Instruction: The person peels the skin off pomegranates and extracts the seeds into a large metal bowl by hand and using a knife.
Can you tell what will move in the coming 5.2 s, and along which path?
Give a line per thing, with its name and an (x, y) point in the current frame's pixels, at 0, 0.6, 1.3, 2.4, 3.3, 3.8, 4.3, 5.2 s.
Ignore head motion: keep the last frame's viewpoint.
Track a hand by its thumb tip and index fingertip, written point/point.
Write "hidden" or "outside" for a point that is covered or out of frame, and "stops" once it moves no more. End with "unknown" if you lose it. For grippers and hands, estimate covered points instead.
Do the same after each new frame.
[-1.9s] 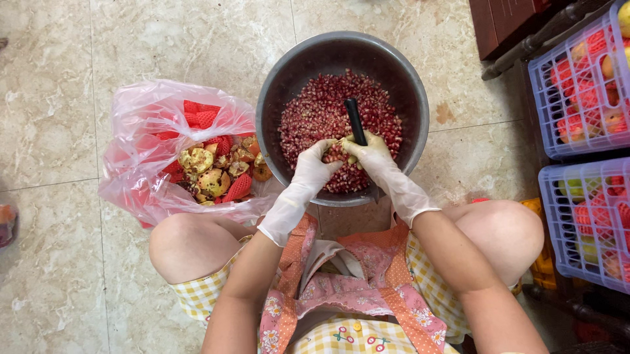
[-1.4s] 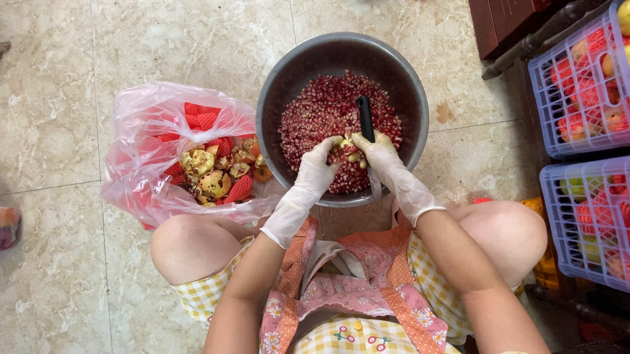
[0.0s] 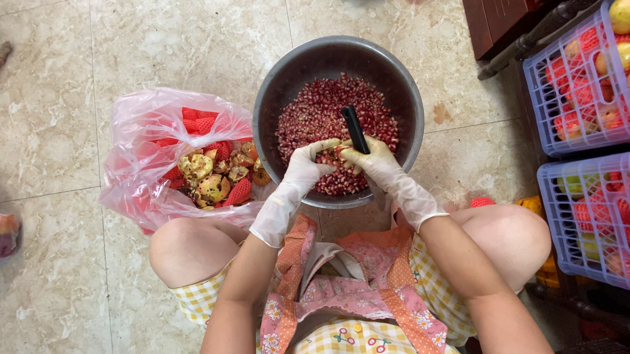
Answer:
left hand: (337, 169)/(339, 143) (338, 172)/(341, 146) (339, 172)/(342, 145) (337, 165)/(334, 134) (335, 169)/(335, 138) (334, 171)/(336, 141) (335, 166)/(333, 137) (338, 161)/(333, 129)
right hand: (343, 154)/(345, 147) (344, 152)/(346, 145) (345, 149)/(346, 145) (341, 155)/(349, 138) (342, 158)/(344, 151) (346, 156)/(346, 155) (350, 151)/(350, 132) (336, 157)/(347, 146)

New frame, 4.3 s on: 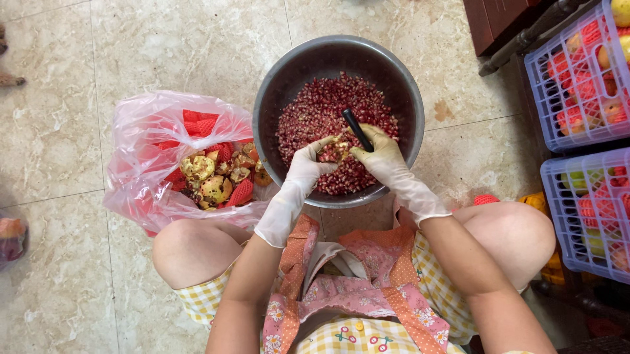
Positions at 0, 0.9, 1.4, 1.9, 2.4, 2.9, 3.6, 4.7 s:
black-handled knife: (367, 148) (353, 154) (366, 150) (420, 113) (401, 131) (388, 150) (421, 136) (417, 149)
broken pomegranate piece: (338, 150) (339, 141) (339, 144) (240, 127) (212, 170) hidden hidden hidden
large metal bowl of seeds: (339, 121) (339, 121) (339, 121) (339, 121) (339, 121) (339, 121) (339, 117) (326, 129)
left hand: (337, 167)/(334, 137) (339, 162)/(334, 130) (338, 162)/(330, 130) (255, 135)/(234, 115) (231, 159)/(215, 157) (343, 116)/(343, 118) (222, 150)/(221, 145) (255, 157)/(253, 159)
right hand: (351, 151)/(351, 132) (337, 158)/(348, 146) (350, 149)/(352, 142) (444, 92)/(411, 97) (383, 129)/(377, 106) (391, 170)/(380, 141) (403, 148)/(424, 138) (402, 154)/(412, 147)

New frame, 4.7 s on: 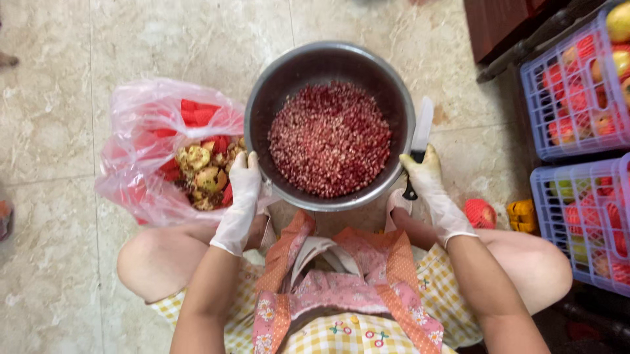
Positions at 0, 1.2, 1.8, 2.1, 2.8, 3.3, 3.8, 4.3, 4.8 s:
black-handled knife: (418, 149) (415, 148) (418, 142) (418, 112) (366, 153) stops
large metal bowl of seeds: (330, 126) (334, 115) (334, 118) (329, 118) (342, 113) stops
yellow-pink pomegranate: hidden hidden hidden hidden outside outside outside outside (595, 130)
left hand: (255, 151)/(253, 153) (330, 122)/(354, 108) (270, 152)/(269, 147) (277, 181)/(263, 173) (271, 136)/(264, 131) (419, 151)/(424, 108) (406, 150)/(408, 113) (404, 151)/(404, 118) (422, 128)/(439, 137)
right hand: (403, 155)/(413, 147) (402, 155)/(407, 148) (407, 151)/(411, 145) (409, 141)/(419, 122) (395, 136)/(422, 104) outside (629, 188)/outside outside (540, 114)/(491, 111)

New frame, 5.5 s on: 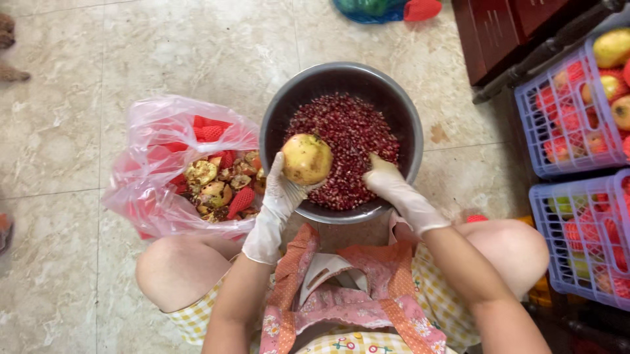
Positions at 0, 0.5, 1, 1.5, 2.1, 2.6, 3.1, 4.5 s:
black-handled knife: (382, 179) (381, 186) (380, 193) (378, 203) (377, 192) hidden hidden hidden
yellow-pink pomegranate: (305, 159) (292, 151) (307, 149) (333, 166) (331, 169) (340, 165) (331, 173) (340, 164)
left hand: (277, 152)/(303, 144) (254, 148)/(288, 138) (269, 142)/(302, 128) (332, 179)/(314, 148) (322, 175)/(317, 149) (319, 161)/(326, 149) (303, 155)/(338, 160) (314, 154)/(335, 145)
right hand: (365, 177)/(370, 153) (328, 191)/(322, 160) (350, 192)/(350, 147) (355, 184)/(356, 153) (361, 192)/(356, 160) (370, 182)/(362, 161) (365, 201)/(360, 162) (378, 190)/(371, 145)

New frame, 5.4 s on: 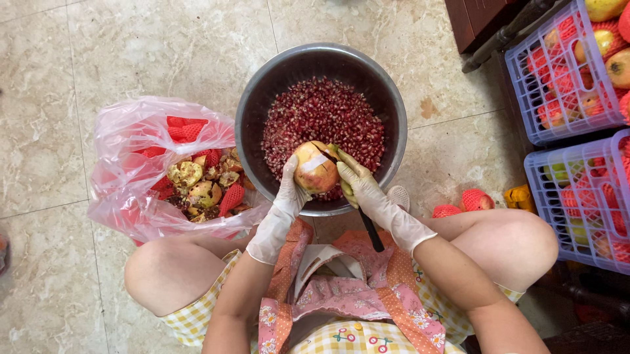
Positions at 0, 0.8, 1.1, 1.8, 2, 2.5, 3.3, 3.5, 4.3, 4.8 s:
black-handled knife: (356, 205) (372, 186) (375, 191) (390, 191) (392, 189) (386, 189) (383, 187) (381, 188) (386, 186) (381, 179)
yellow-pink pomegranate: (315, 167) (306, 155) (288, 142) stops
round pomegranate cap slice: (333, 152) (353, 130) (346, 135) (355, 146) (360, 141) (356, 143) (349, 143) (350, 144) (352, 140) (370, 129)
left hand: (292, 155)/(314, 152) (305, 166)/(293, 131) (320, 141)/(309, 118) (338, 135)/(340, 130) (344, 149)/(338, 130) (345, 140)/(346, 142) (336, 140)/(337, 144) (333, 143)/(337, 146) (336, 136)/(342, 141) (325, 156)/(326, 135)
right hand: (341, 166)/(334, 152) (373, 134)/(368, 159) (362, 146)/(350, 152) (374, 145)/(374, 167) (377, 142)/(372, 159) (373, 142)/(374, 168) (371, 145)/(373, 175) (371, 143)/(374, 175) (379, 136)/(382, 172) (378, 129)/(378, 160)

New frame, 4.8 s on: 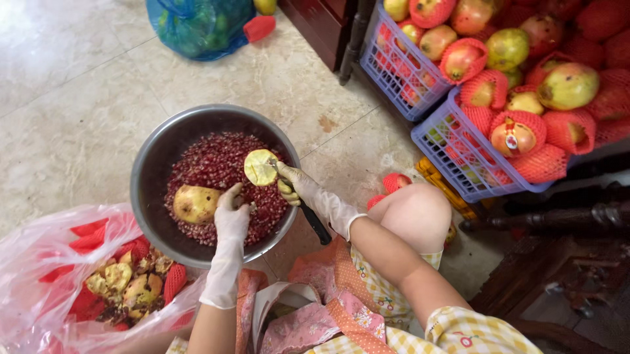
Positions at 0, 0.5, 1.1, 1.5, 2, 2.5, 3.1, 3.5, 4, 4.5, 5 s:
black-handled knife: (300, 203) (308, 209) (301, 223) (293, 240) (286, 243) (283, 246) (274, 226) (269, 224) (288, 220) (293, 240) (271, 219)
yellow-pink pomegranate: (197, 205) (197, 205) (191, 209) (200, 210) (203, 210) (208, 209) (219, 210) (223, 213) (205, 204) (214, 207) (224, 207)
round pomegranate cap slice: (262, 167) (167, 217) (101, 284) stops
left hand: (246, 202)/(240, 183) (163, 217)/(166, 216) (231, 199)/(178, 195) (224, 204)/(186, 196) (212, 211)/(191, 197) (222, 202)/(198, 189) (216, 203)/(214, 190) (207, 207)/(231, 195) (198, 204)/(207, 189) (228, 207)/(203, 189) (219, 208)/(230, 195)
right hand: (279, 161)/(291, 188) (280, 169)/(263, 184) (272, 189)/(262, 198) (266, 213)/(256, 228) (249, 224)/(240, 204) (250, 224)/(241, 209) (258, 225)/(252, 187) (266, 229)/(252, 189) (266, 224)/(263, 190) (257, 224)/(251, 201) (263, 225)/(255, 187)

